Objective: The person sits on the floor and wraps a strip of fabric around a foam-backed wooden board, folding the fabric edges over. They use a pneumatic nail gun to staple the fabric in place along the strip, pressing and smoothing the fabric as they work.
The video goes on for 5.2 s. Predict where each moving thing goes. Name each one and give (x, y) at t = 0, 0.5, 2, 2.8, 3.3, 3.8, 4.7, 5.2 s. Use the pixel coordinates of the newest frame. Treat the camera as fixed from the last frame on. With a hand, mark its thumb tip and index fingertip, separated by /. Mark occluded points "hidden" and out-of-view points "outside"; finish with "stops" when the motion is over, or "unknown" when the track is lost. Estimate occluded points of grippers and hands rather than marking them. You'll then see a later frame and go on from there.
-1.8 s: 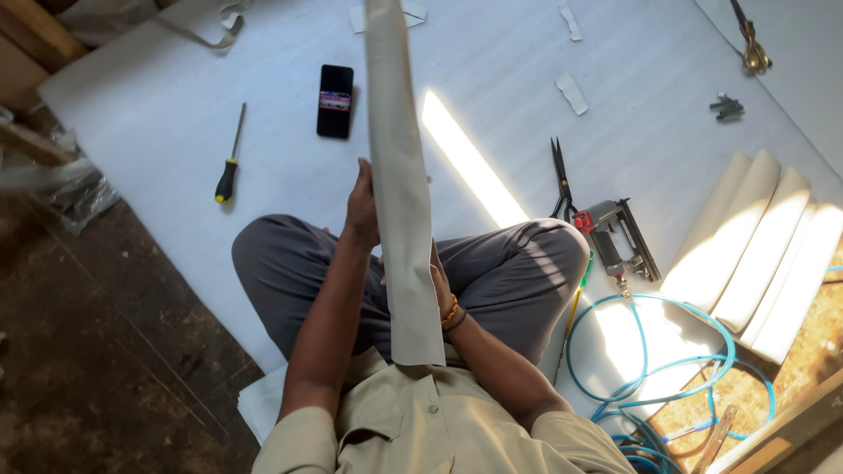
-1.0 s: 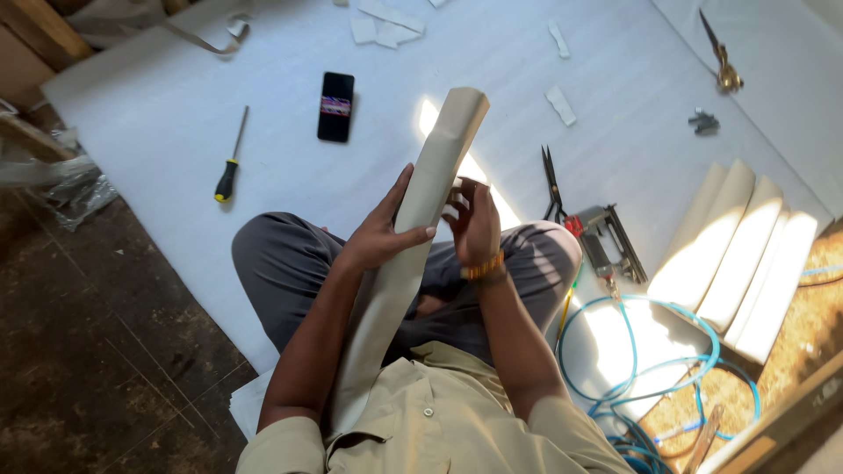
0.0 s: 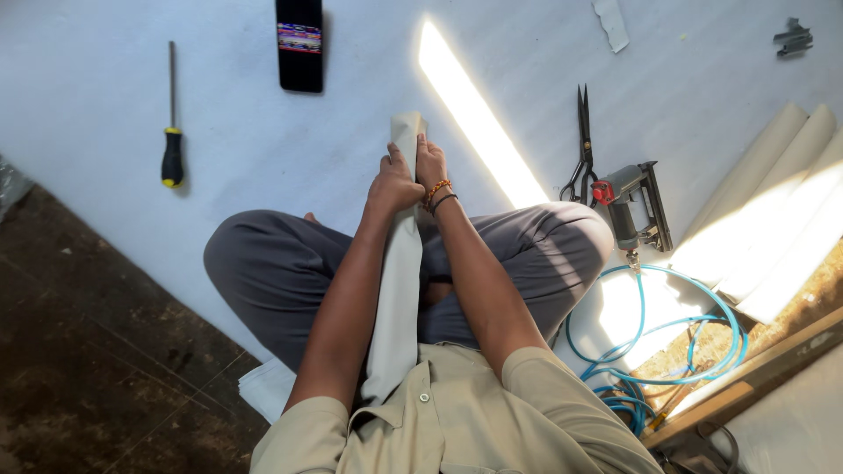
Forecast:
beige fabric-wrapped foam-backed board: (402, 244) (396, 244) (448, 215) (364, 351) (364, 326) (289, 287) (311, 285) (326, 300)
grey and red pneumatic staple gun: (632, 204) (632, 204) (632, 204) (632, 204) (632, 204) (632, 204) (700, 154) (414, 244)
left hand: (419, 193)/(385, 141) (414, 196)/(387, 141) (472, 227)/(436, 135) (340, 262)/(325, 233) (310, 242)/(312, 207) (242, 196)/(232, 167) (248, 202)/(231, 139) (268, 206)/(272, 142)
right hand: (419, 116)/(402, 134) (426, 120)/(419, 148) (522, 81)/(487, 77) (346, 207)/(341, 206) (335, 215)/(339, 203) (549, 189)/(551, 173) (679, 189)/(698, 182) (432, 264)/(419, 250)

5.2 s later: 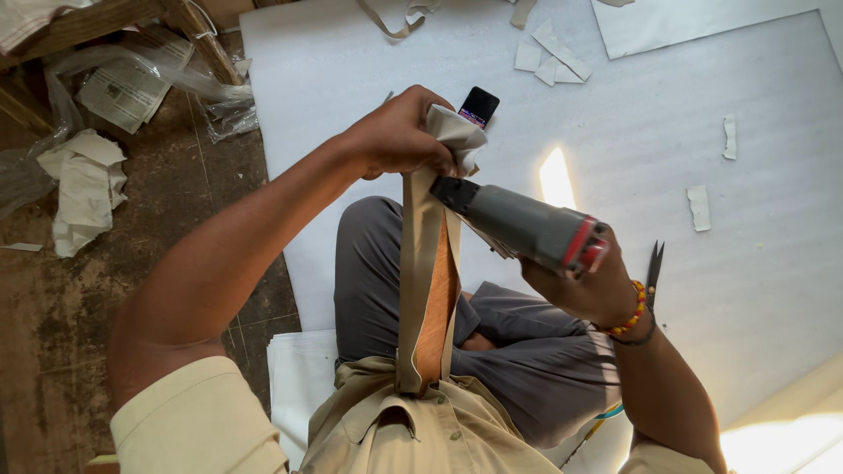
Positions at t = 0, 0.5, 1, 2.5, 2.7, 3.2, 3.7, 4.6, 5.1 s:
beige fabric-wrapped foam-backed board: (432, 257) (434, 258) (428, 259) (480, 292) (477, 283) (491, 262) (488, 262) (480, 268) (478, 268)
grey and red pneumatic staple gun: (527, 230) (510, 217) (673, 235) (680, 404) stops
left hand: (444, 171)/(462, 143) (450, 170)/(466, 141) (453, 129)/(452, 110) (421, 276)/(469, 297) (415, 293)/(441, 305) (432, 308)/(422, 311) (430, 307)/(419, 313) (446, 350)/(444, 342) (443, 357)/(447, 343)
right hand: (525, 259)/(526, 240) (519, 252)/(521, 243) (666, 275)/(697, 252) (490, 288)/(521, 278) (478, 289)/(504, 283) (487, 267)/(510, 257) (454, 293)/(484, 285) (448, 305)/(479, 288) (457, 308)/(468, 312)

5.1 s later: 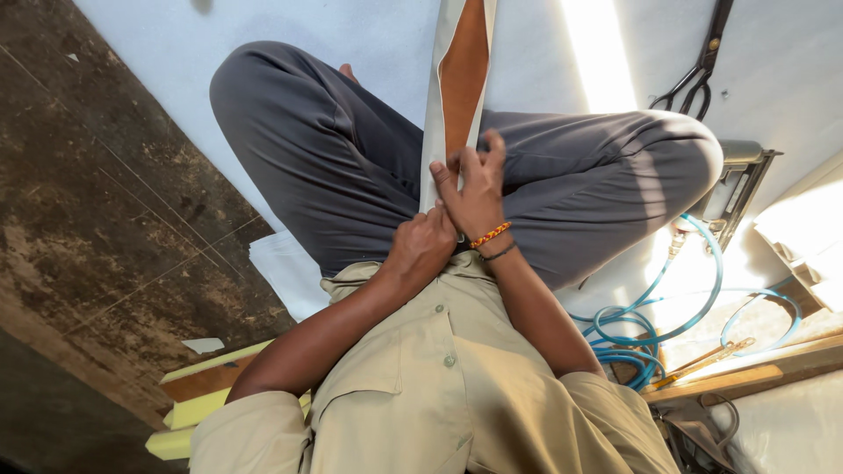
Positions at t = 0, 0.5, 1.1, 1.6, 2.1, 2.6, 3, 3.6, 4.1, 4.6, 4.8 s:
beige fabric-wrapped foam-backed board: (457, 92) (452, 84) (456, 68) (464, 62) (473, 46) (467, 44) (472, 50) (473, 53) (472, 58) (475, 47) (476, 47)
left hand: (440, 220)/(441, 204) (464, 218)/(461, 211) (479, 227)/(478, 224) (475, 38)/outside (487, 43)/outside (485, 23)/outside (506, 49)/outside (491, 80)/outside (487, 86)/outside (495, 79)/outside (494, 81)/outside
right hand: (441, 160)/(458, 158) (457, 15)/(468, 44) outside/(469, 28) outside/(479, 25) outside outside/(468, 19) outside/(471, 18) outside/(482, 20) outside/(479, 6) outside outside

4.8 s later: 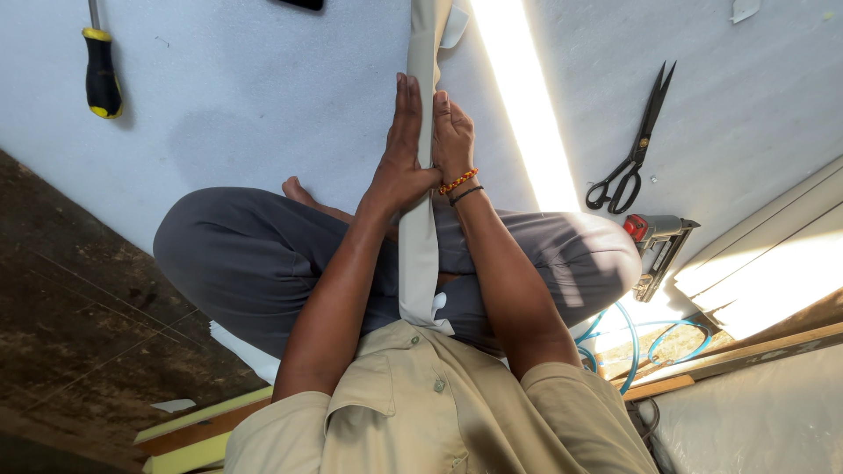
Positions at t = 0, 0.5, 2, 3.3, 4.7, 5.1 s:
beige fabric-wrapped foam-backed board: (423, 147) (418, 148) (410, 154) stops
grey and red pneumatic staple gun: (659, 250) (659, 250) (659, 250) (659, 250) (659, 242) (659, 143)
left hand: (442, 176)/(413, 79) (440, 211)/(389, 146) (430, 105)/(424, 57) (417, 97)/(384, 50) (415, 91)/(378, 42) (415, 94)/(376, 44)
right hand: (444, 81)/(417, 93) (442, 85)/(419, 110) (426, 101)/(413, 116) (418, 75)/(408, 106) (632, 257)/(658, 250) (640, 176)/(666, 139)

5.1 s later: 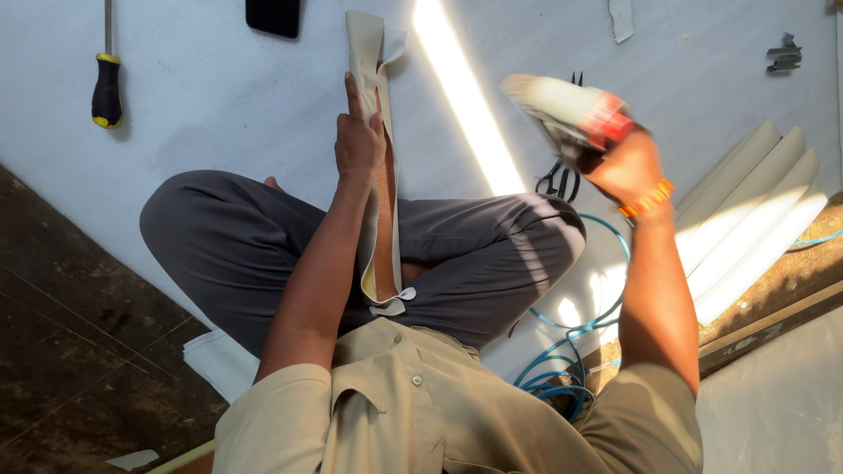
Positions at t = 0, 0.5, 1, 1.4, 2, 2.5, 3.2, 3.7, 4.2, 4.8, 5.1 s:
grey and red pneumatic staple gun: (577, 121) (413, 97) (409, 102) (445, 71) (396, 72) (407, 55) (492, 81) stops
left hand: (378, 112)/(343, 70) (382, 115)/(344, 69) (381, 117)/(344, 69) (381, 115)/(351, 67) (380, 114)/(370, 93) (382, 111)/(369, 76) (385, 100)/(359, 92) (388, 98)/(339, 73) (348, 116)/(371, 101) (414, 206)/(361, 140) (405, 205)/(365, 136)
right hand: (569, 150)/(582, 117) (440, 124)/(427, 100) (439, 127)/(429, 101) (461, 97)/(457, 69) (431, 99)/(419, 73) (442, 79)/(437, 50) (401, 133)/(400, 131) (374, 137)/(378, 141) (379, 121)/(385, 145) (393, 128)/(391, 150) (394, 131)/(393, 152)

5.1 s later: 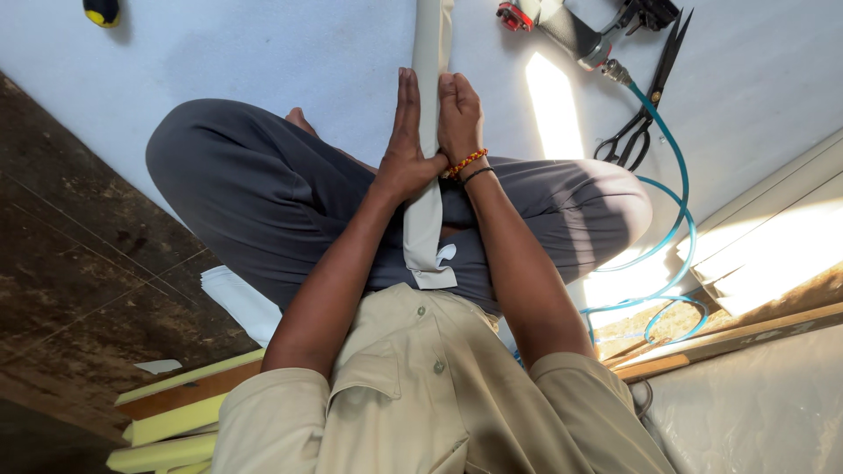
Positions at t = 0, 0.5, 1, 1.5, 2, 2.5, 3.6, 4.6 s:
beige fabric-wrapped foam-backed board: (427, 116) (423, 108) (425, 110) (416, 104) (416, 101) (419, 105) (421, 94) (419, 97)
grey and red pneumatic staple gun: (580, 21) (580, 21) (580, 21) (580, 21) (591, 9) (544, 27) (587, 9) (582, 28)
left hand: (444, 156)/(410, 68) (445, 150)/(399, 54) (434, 145)/(426, 40) (425, 146)/(418, 64) (434, 152)/(416, 61) (441, 152)/(422, 58) (429, 133)/(427, 54) (465, 95)/(431, 42)
right hand: (445, 64)/(439, 89) (439, 64)/(437, 89) (440, 60)/(435, 85) (429, 61)/(427, 86) (540, 25)/outside (553, 60)/(559, 18) (552, 38)/(567, 4) (457, 89)/(439, 92)

